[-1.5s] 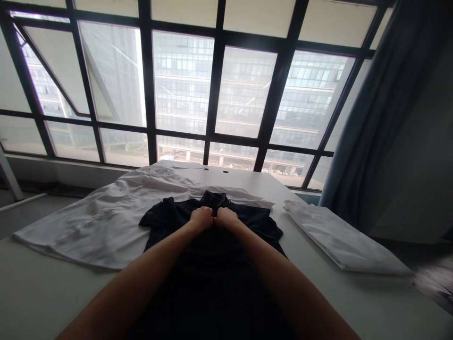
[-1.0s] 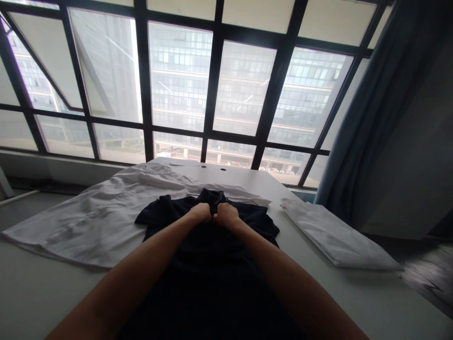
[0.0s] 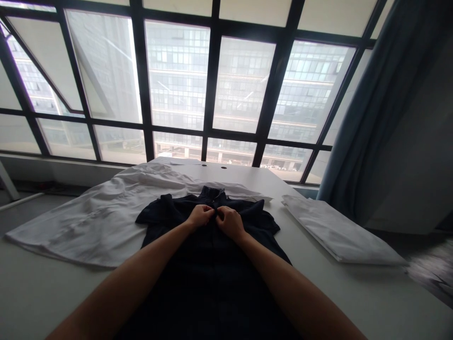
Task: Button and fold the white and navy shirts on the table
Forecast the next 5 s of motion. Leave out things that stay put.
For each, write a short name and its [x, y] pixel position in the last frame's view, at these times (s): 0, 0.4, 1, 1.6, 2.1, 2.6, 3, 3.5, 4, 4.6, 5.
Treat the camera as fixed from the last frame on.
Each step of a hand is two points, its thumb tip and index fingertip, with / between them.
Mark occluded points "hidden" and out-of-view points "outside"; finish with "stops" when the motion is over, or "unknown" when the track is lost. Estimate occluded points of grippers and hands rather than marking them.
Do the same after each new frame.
navy short-sleeved shirt: [214, 257] [213, 257] [212, 256] [213, 255] [213, 253] [212, 256] [213, 257] [212, 259] [213, 261] [211, 250] [210, 248]
left hand: [216, 211]/[215, 213] [217, 211]/[215, 214] [215, 209]/[214, 214] [217, 210]/[216, 215] [215, 212]/[215, 214] [213, 211]/[213, 212] [184, 198]/[182, 199] [168, 203]/[164, 204] unknown
right hand: [218, 216]/[215, 213] [217, 216]/[215, 211] [216, 213]/[213, 209] [216, 213]/[216, 213] [218, 212]/[217, 214] [218, 212]/[217, 214] [262, 204]/[260, 202] [269, 219]/[267, 217] [263, 211]/[265, 211] [212, 198]/[214, 192] [209, 203]/[208, 204]

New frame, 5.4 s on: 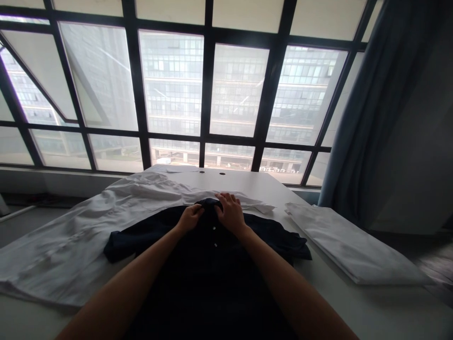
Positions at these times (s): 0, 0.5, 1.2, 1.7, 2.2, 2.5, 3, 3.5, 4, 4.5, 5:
left hand: [205, 210]/[206, 212] [208, 219]/[206, 220] [206, 219]/[202, 218] [199, 219]/[202, 208] [207, 215]/[206, 207] [210, 220]/[210, 213] [225, 230]/[222, 225] [216, 228]/[220, 225] [215, 221]/[219, 220] [218, 225]/[220, 224] [207, 209]/[206, 198]
right hand: [216, 206]/[214, 196] [223, 215]/[222, 218] [227, 206]/[226, 203] [231, 205]/[229, 200] [230, 204]/[230, 200] [228, 202]/[229, 200] [231, 207]/[226, 200] [235, 205]/[235, 203] [236, 214]/[225, 212] [241, 206]/[232, 206] [225, 207]/[220, 203]

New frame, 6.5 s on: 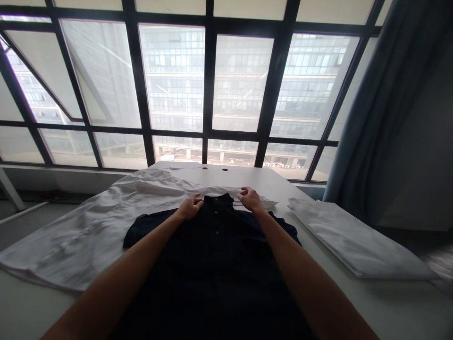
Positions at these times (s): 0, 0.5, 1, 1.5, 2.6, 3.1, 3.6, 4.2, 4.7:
navy short-sleeved shirt: [216, 263] [218, 270] [217, 274] [217, 268] [216, 241] [217, 247] [218, 247] [222, 247] [221, 249]
left hand: [203, 204]/[203, 196] [174, 212]/[175, 209] [158, 210]/[154, 212] [178, 207]/[174, 210] [202, 185]/[198, 175] unknown
right hand: [238, 197]/[239, 191] [266, 219]/[266, 213] [285, 226]/[283, 225] unknown

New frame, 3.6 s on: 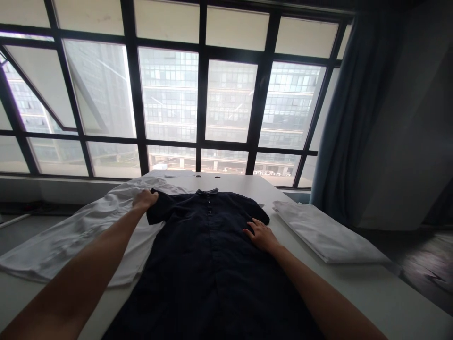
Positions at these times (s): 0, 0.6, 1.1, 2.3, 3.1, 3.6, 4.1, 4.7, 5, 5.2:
navy short-sleeved shirt: [211, 246] [215, 245] [214, 248] hidden [210, 250] [211, 252] [210, 249] [209, 231] [210, 229] [209, 233]
left hand: [160, 192]/[154, 194] [218, 217]/[214, 217] [186, 232]/[187, 220] [195, 233]/[195, 224] [195, 233]/[195, 223] [199, 234]/[198, 226] [196, 205]/[191, 207] [193, 182]/[190, 182] [199, 181]/[195, 180] [202, 211]/[200, 204]

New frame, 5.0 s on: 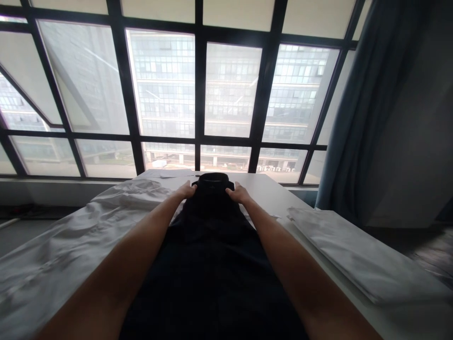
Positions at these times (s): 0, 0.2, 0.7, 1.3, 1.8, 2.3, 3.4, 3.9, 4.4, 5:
navy short-sleeved shirt: [212, 246] [211, 250] [214, 262] [213, 278] [215, 286] [216, 279] [231, 292] [233, 303] [232, 294] [229, 269]
left hand: [197, 186]/[193, 185] [201, 224]/[199, 214] [175, 257]/[173, 240] outside/[149, 290] [113, 321]/[136, 303] [140, 322]/[152, 285] outside outside [198, 327]/[197, 297] [199, 226]/[205, 224]
right hand: [226, 189]/[232, 183] [219, 223]/[222, 212] [242, 256]/[245, 239] [271, 281]/[274, 258] [290, 295]/[283, 266] [280, 281]/[286, 258] outside/[241, 320] outside outside outside

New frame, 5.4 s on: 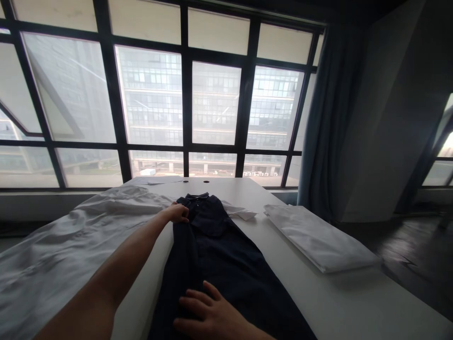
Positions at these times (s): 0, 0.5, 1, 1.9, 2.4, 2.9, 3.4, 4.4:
navy short-sleeved shirt: [212, 248] [212, 248] [209, 265] [193, 274] [194, 275] [193, 278] stops
left hand: [187, 222]/[185, 219] [191, 233]/[190, 223] [196, 277]/[188, 254] [191, 294]/[200, 289] outside/[207, 308] outside/[213, 319] outside outside
right hand: outside/[173, 324] outside/[171, 332] [238, 267]/[243, 252] [211, 283]/[207, 251] [196, 310]/[201, 287] [212, 297]/[201, 272] [203, 328]/[197, 312] [201, 301]/[192, 283]

